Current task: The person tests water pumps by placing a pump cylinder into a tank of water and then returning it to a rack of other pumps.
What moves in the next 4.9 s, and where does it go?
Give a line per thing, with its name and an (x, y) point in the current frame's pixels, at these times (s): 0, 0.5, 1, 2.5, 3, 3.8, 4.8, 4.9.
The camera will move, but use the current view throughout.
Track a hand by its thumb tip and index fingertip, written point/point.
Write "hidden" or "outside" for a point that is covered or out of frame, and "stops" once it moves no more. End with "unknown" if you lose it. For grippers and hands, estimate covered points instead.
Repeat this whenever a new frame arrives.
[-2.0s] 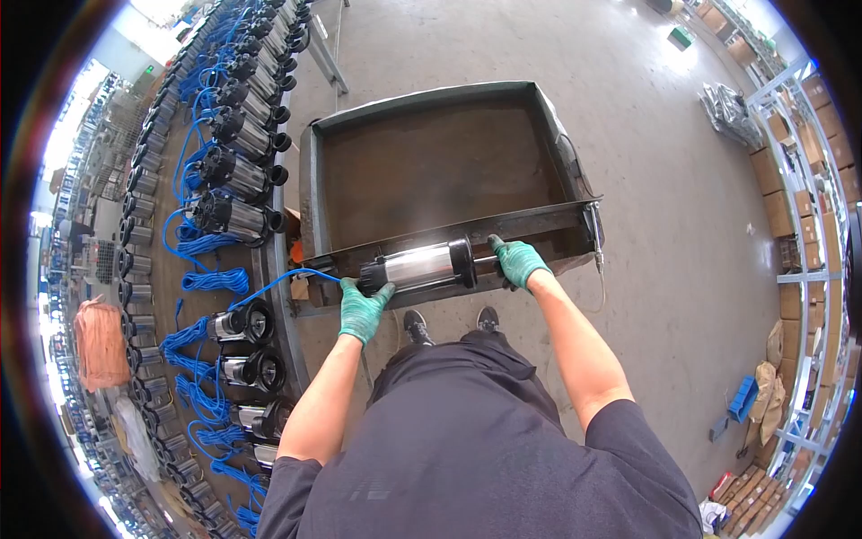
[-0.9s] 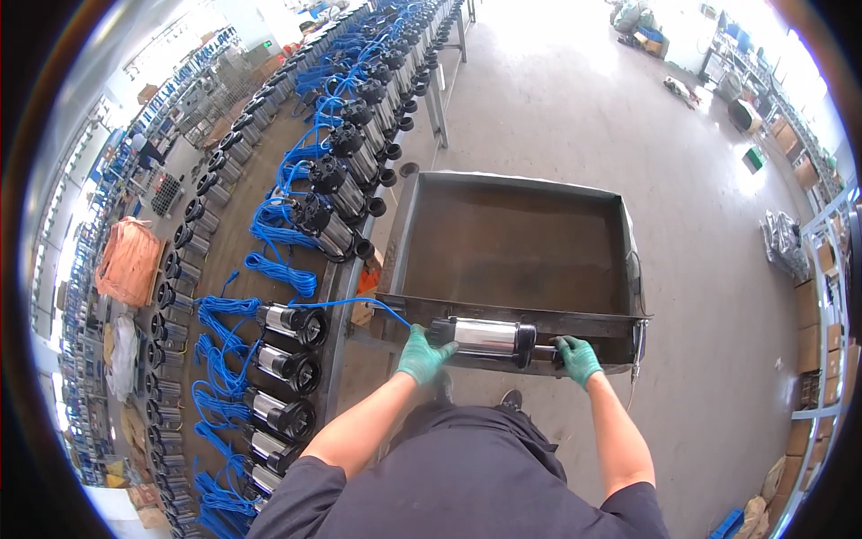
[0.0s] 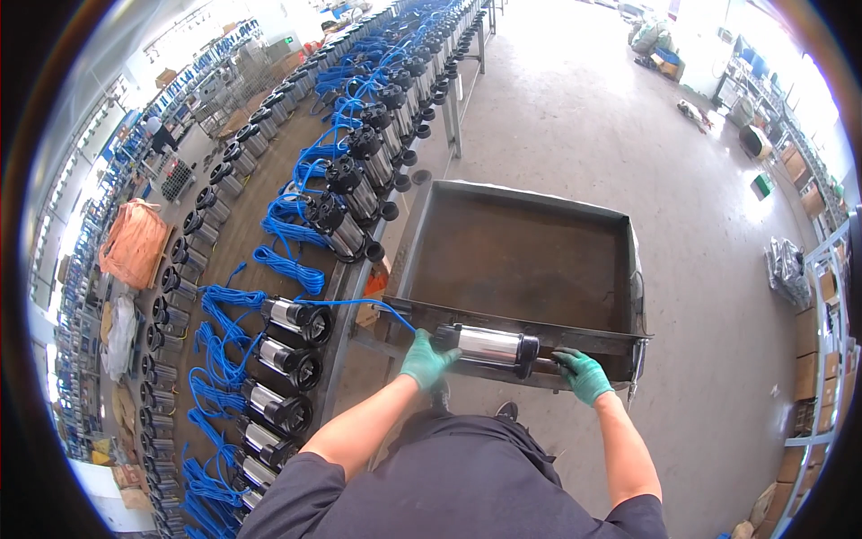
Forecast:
air inflator gun with hose: (638, 364) (638, 364) (638, 364) (637, 352) (586, 374) (571, 379) (644, 355) (637, 364)
right hand: (561, 367)/(557, 355) (547, 368)/(556, 352) (552, 371)/(552, 354) (632, 336)/(648, 334) (582, 350)/(578, 353) (570, 354)/(561, 359) (638, 345)/(642, 347) (636, 341)/(642, 344)

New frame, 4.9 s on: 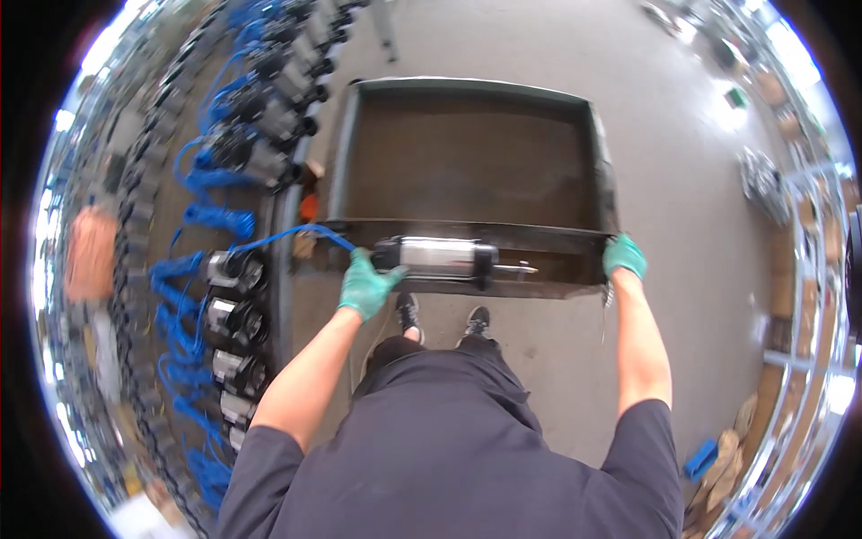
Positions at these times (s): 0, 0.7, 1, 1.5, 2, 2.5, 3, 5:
long metal tube fitting with air valve: (331, 227) (331, 227) (331, 227) (340, 235) (338, 235) (364, 259) stops
left hand: (403, 270)/(372, 256) (322, 244)/(322, 238) (313, 228)/(311, 216) (324, 244)/(323, 228) (323, 252)/(325, 241) (346, 256)/(352, 258) (356, 262)/(362, 247) (355, 256)/(353, 264)
right hand: (610, 241)/(617, 244) (471, 227)/(481, 224) (482, 226)/(487, 227) (485, 224)/(491, 226) (486, 225)/(492, 226) (487, 226)/(492, 229) (486, 227)/(491, 231) (476, 227)/(483, 232)

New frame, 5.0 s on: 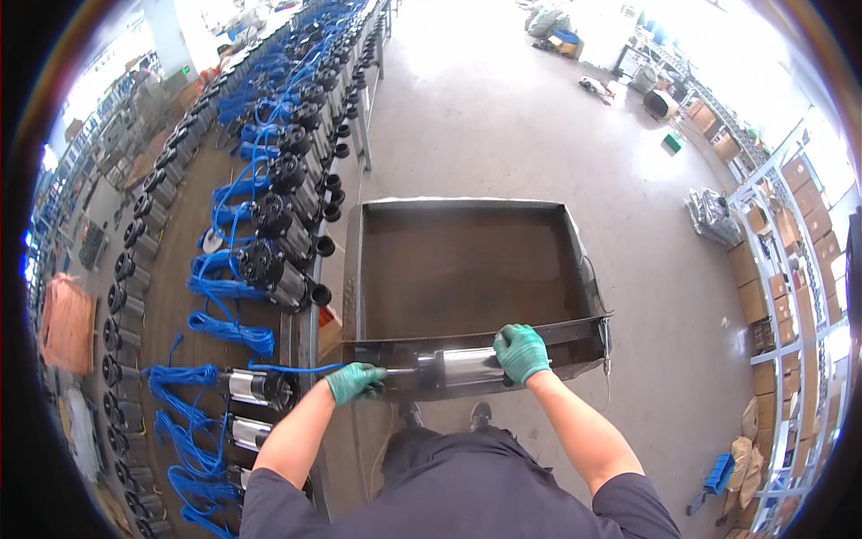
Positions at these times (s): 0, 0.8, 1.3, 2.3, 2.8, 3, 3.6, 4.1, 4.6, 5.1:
air inflator gun with hose: (606, 348) (606, 348) (606, 348) (606, 348) (606, 348) (600, 343) (592, 347) (393, 391) (357, 389) (362, 388)
left hand: (385, 373)/(381, 379) (380, 357)/(382, 378) (387, 385)/(376, 380) (391, 381)/(382, 382) (388, 375)/(379, 371) (386, 380)/(373, 368) (417, 392)/(406, 375) (377, 363)/(385, 361) (353, 361)/(363, 373) (362, 361)/(371, 375)
right hand: (498, 336)/(502, 339) (498, 340)/(502, 340) (498, 339)/(502, 341) (504, 335)/(508, 338) (506, 332)/(509, 334) (563, 320)/(560, 318) (587, 344)/(581, 349) (454, 403)/(454, 381) (498, 348)/(498, 345) (501, 348)/(500, 345)

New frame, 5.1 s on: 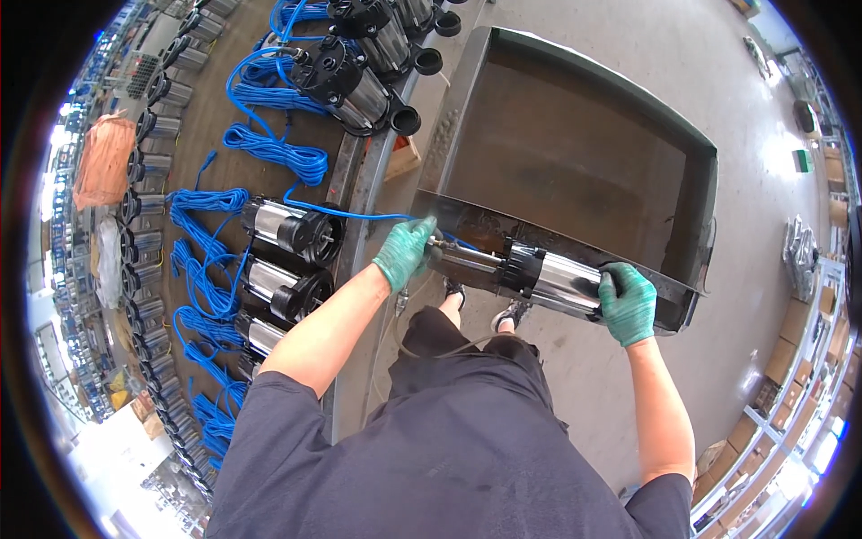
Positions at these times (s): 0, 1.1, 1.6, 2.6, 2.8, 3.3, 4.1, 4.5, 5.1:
steel and black water pump with blue cable: (562, 282) (564, 278) (564, 278) (608, 274) (631, 230) (580, 189) (571, 173) (575, 174) (574, 179)
air inflator gun with hose: (422, 252) (520, 269) (681, 328) (687, 317) stops
left hand: (433, 218)/(438, 238) (482, 199)/(517, 216) (539, 281)/(543, 274) (374, 200)/(376, 191) (429, 193)/(426, 185) (475, 175)/(478, 172) (468, 177)/(465, 175) (466, 173)/(462, 170) (457, 170)/(454, 165)
right hand: (606, 276)/(606, 271) (584, 335)/(597, 312) (671, 343)/(675, 343) (667, 284)/(663, 277) (689, 253)/(686, 247) (621, 197)/(627, 190) (618, 197)/(621, 189) (664, 242)/(665, 240) (658, 234)/(659, 240)

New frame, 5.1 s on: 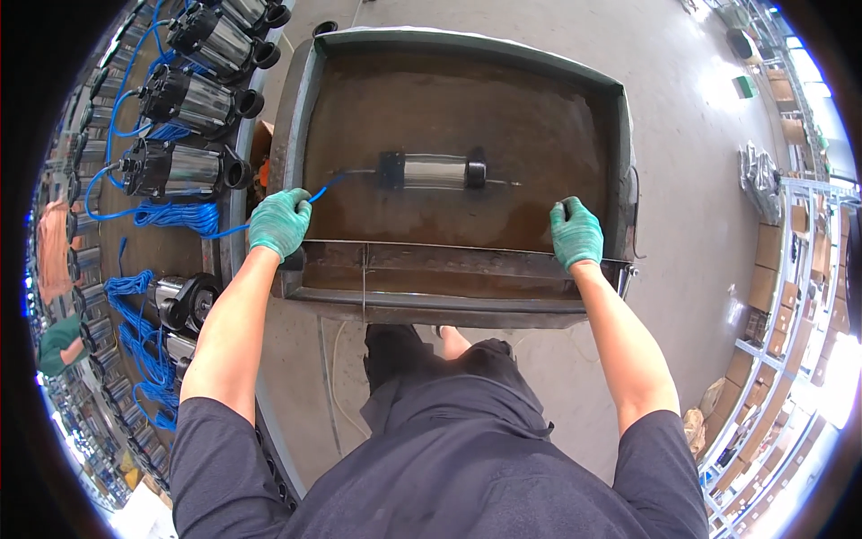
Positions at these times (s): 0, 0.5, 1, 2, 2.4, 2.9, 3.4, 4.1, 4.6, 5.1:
steel and black water pump with blue cable: (434, 171) (433, 167) (433, 168) (434, 171) (429, 168) (415, 170) (418, 169) (429, 187) (403, 301) (422, 290)
right hand: (559, 204)/(563, 210) (557, 205)/(562, 213) (557, 206)/(562, 213) (556, 206)/(561, 213) (556, 206)/(562, 211) (503, 178)/(515, 171) (475, 168)/(493, 156) (515, 171)/(532, 156) (496, 277)/(506, 257) (483, 283)/(500, 269)

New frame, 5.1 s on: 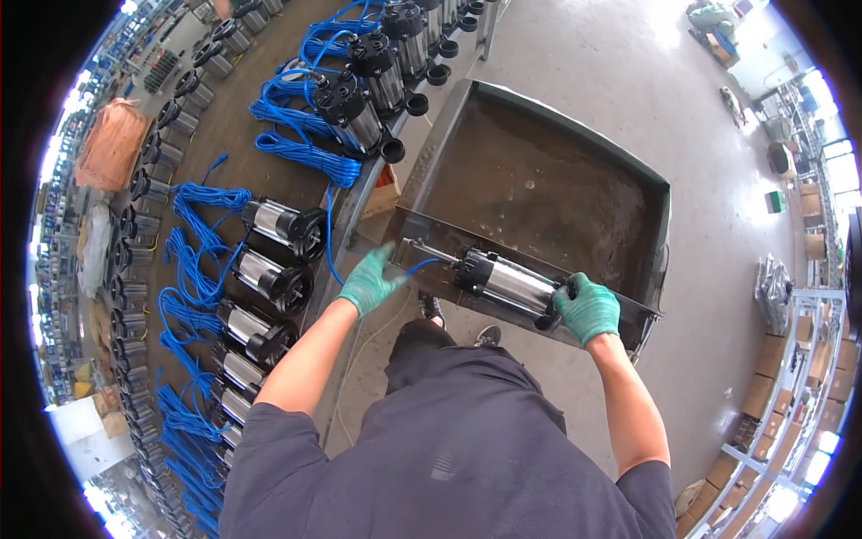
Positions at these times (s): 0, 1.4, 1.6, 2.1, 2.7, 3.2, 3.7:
long metal tube fitting with air valve: (432, 251) (435, 261) (436, 261) (437, 261) (437, 261) (429, 246) (414, 230)
left hand: (401, 283)/(399, 261) (426, 256)/(422, 249) (418, 258)/(422, 248) (417, 266)/(423, 248) (425, 252)/(426, 249) (408, 244)/(406, 257) (419, 247)/(411, 243)
right hand: (561, 291)/(572, 287) (548, 291)/(554, 286) (546, 292)/(554, 286) (550, 291)/(555, 287) (553, 293)/(557, 287) (556, 291)/(559, 285) (567, 282)/(569, 276)

